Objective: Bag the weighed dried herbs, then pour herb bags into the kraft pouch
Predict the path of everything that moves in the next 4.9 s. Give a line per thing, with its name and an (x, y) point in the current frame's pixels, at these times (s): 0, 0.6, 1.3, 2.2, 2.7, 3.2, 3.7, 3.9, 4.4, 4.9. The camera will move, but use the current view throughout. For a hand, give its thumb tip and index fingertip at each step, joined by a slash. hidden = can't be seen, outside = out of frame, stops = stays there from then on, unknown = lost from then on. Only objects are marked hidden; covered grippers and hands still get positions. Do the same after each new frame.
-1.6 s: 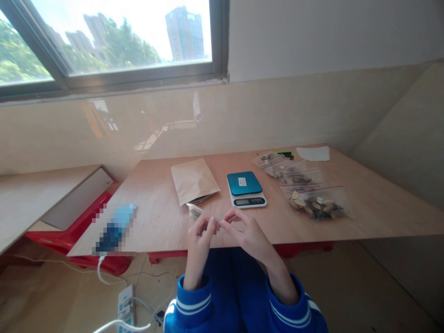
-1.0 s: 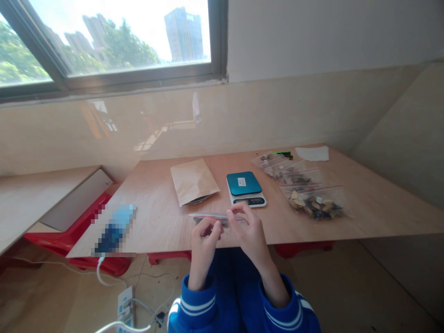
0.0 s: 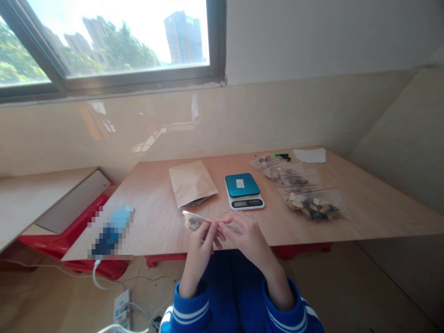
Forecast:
clear zip bag of dried herbs: (207, 224) (232, 215) (227, 231) (209, 231) (209, 226) (207, 221) stops
kraft paper pouch with red label: (193, 183) (193, 183) (193, 183) (193, 183) (193, 183) (193, 183) (193, 183) (193, 181) (190, 173) (194, 176)
handful of dark dried herbs: hidden hidden hidden (225, 235) (230, 216) (229, 212) stops
left hand: (218, 223)/(221, 233) (218, 230)/(220, 253) unknown
right hand: (221, 223)/(221, 228) (257, 201)/(256, 202) (250, 205)/(247, 201) (215, 241)/(203, 226) (222, 216)/(221, 210) stops

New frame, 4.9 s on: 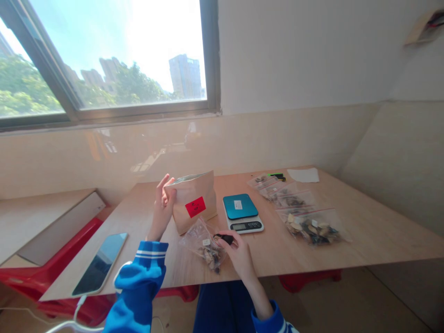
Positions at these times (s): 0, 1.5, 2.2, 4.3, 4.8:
clear zip bag of dried herbs: (205, 247) (205, 247) (204, 246) (195, 250) (194, 251)
handful of brown dried herbs: hidden hidden hidden (206, 255) (206, 239)
left hand: (175, 191)/(172, 179) (177, 195)/(183, 193) (183, 254)/(186, 250) (182, 252)/(192, 245) (180, 251)/(190, 241)
right hand: (219, 239)/(220, 235) (190, 184)/(187, 187) (217, 235)/(211, 240) (200, 270)/(193, 261) (199, 245)/(201, 232)

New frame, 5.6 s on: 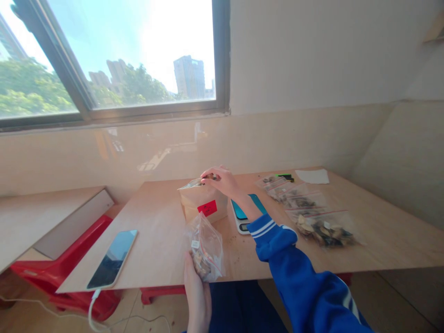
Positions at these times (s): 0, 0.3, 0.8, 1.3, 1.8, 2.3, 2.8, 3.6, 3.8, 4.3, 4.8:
clear zip bag of dried herbs: (205, 250) (205, 248) (219, 245) (232, 256) (241, 256) (246, 259) (237, 246) (208, 240) (206, 242) (205, 236) (221, 233)
pinch of dried herbs: hidden hidden hidden hidden hidden hidden (250, 244) (203, 177) (205, 184) hidden hidden
left hand: (189, 254)/(197, 244) (187, 254)/(194, 244) (211, 256)/(205, 242) (225, 259)/(222, 250) (230, 265)/(230, 247) (234, 263)/(230, 252) (225, 256)/(221, 247) (195, 258)/(192, 250) (193, 258)/(191, 249) (195, 258)/(191, 245) (210, 259)/(205, 243)
right hand: (201, 180)/(201, 180) (207, 181)/(200, 178) (226, 251)/(218, 241) (228, 262)/(225, 239) (237, 266)/(234, 251) (240, 263)/(237, 251) (243, 248)/(243, 241) (205, 177)/(200, 179) (205, 184)/(196, 189) (219, 188)/(208, 187) (231, 207)/(229, 208)

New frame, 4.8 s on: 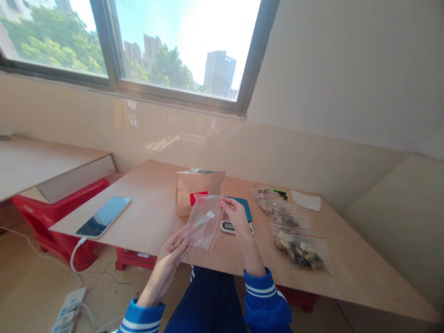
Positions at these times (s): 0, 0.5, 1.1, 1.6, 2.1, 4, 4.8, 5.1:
clear zip bag of dried herbs: (204, 222) (205, 220) (210, 231) (210, 240) (209, 235) (179, 229) (149, 218) (155, 216)
left hand: (188, 240)/(188, 227) (184, 239)/(187, 230) (186, 238)/(186, 237) (189, 239)/(186, 245) (181, 237)/(181, 237) (157, 241)/(159, 238) (142, 225)/(141, 216) (155, 220)/(157, 214)
right hand: (219, 202)/(218, 203) (233, 204)/(230, 203) (209, 229)/(203, 230) (192, 241)/(189, 237) unknown

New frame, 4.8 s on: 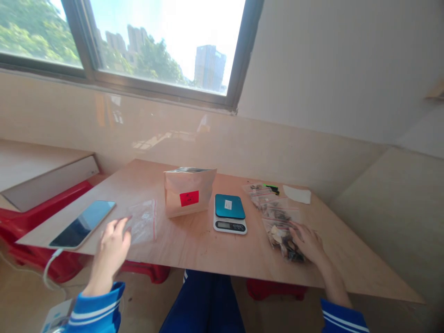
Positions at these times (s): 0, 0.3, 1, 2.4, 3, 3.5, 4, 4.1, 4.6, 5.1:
clear zip bag of dried herbs: (288, 241) (297, 248) (242, 236) (246, 259) (224, 251) (220, 252) (219, 263) (219, 261) (214, 254) (198, 241)
handful of dried herb slices: hidden hidden hidden hidden hidden hidden hidden hidden (217, 261) (223, 224)
left hand: (128, 229)/(127, 220) (143, 224)/(145, 217) (251, 249)/(255, 251) (227, 260)/(221, 285) (204, 239)/(212, 231) (208, 243)/(214, 234) (209, 248)/(216, 245) (207, 246)/(215, 242) (204, 242)/(211, 235) (189, 231)/(196, 226)
right hand: (293, 229)/(289, 225) (307, 235)/(303, 236) (261, 235)/(257, 237) (265, 240)/(264, 244) (240, 238)/(249, 229) (232, 248)/(228, 238) (214, 270)/(217, 235) (213, 269)/(214, 241) (215, 257)/(213, 241) (223, 228)/(226, 217)

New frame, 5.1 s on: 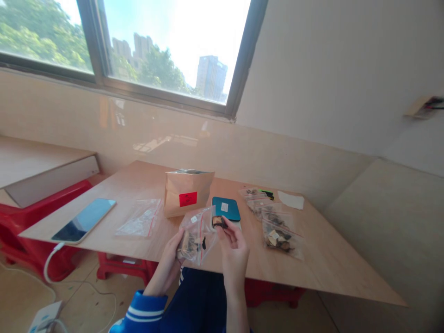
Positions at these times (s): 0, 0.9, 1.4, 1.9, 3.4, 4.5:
clear zip bag of dried herbs: (196, 237) (179, 232) (177, 225) (183, 230) (174, 221) (168, 221)
handful of dark dried herbs: hidden hidden hidden (197, 225) (196, 166) hidden
left hand: (187, 229)/(194, 226) (164, 230)/(172, 225) (167, 237)/(172, 220) (175, 237)/(179, 218) (170, 232)/(169, 224) (161, 236)/(158, 216)
right hand: (219, 225)/(222, 217) (188, 176)/(183, 180) (192, 221)/(184, 220) (189, 237)/(176, 225) (193, 167)/(192, 162) (226, 199)/(226, 201)

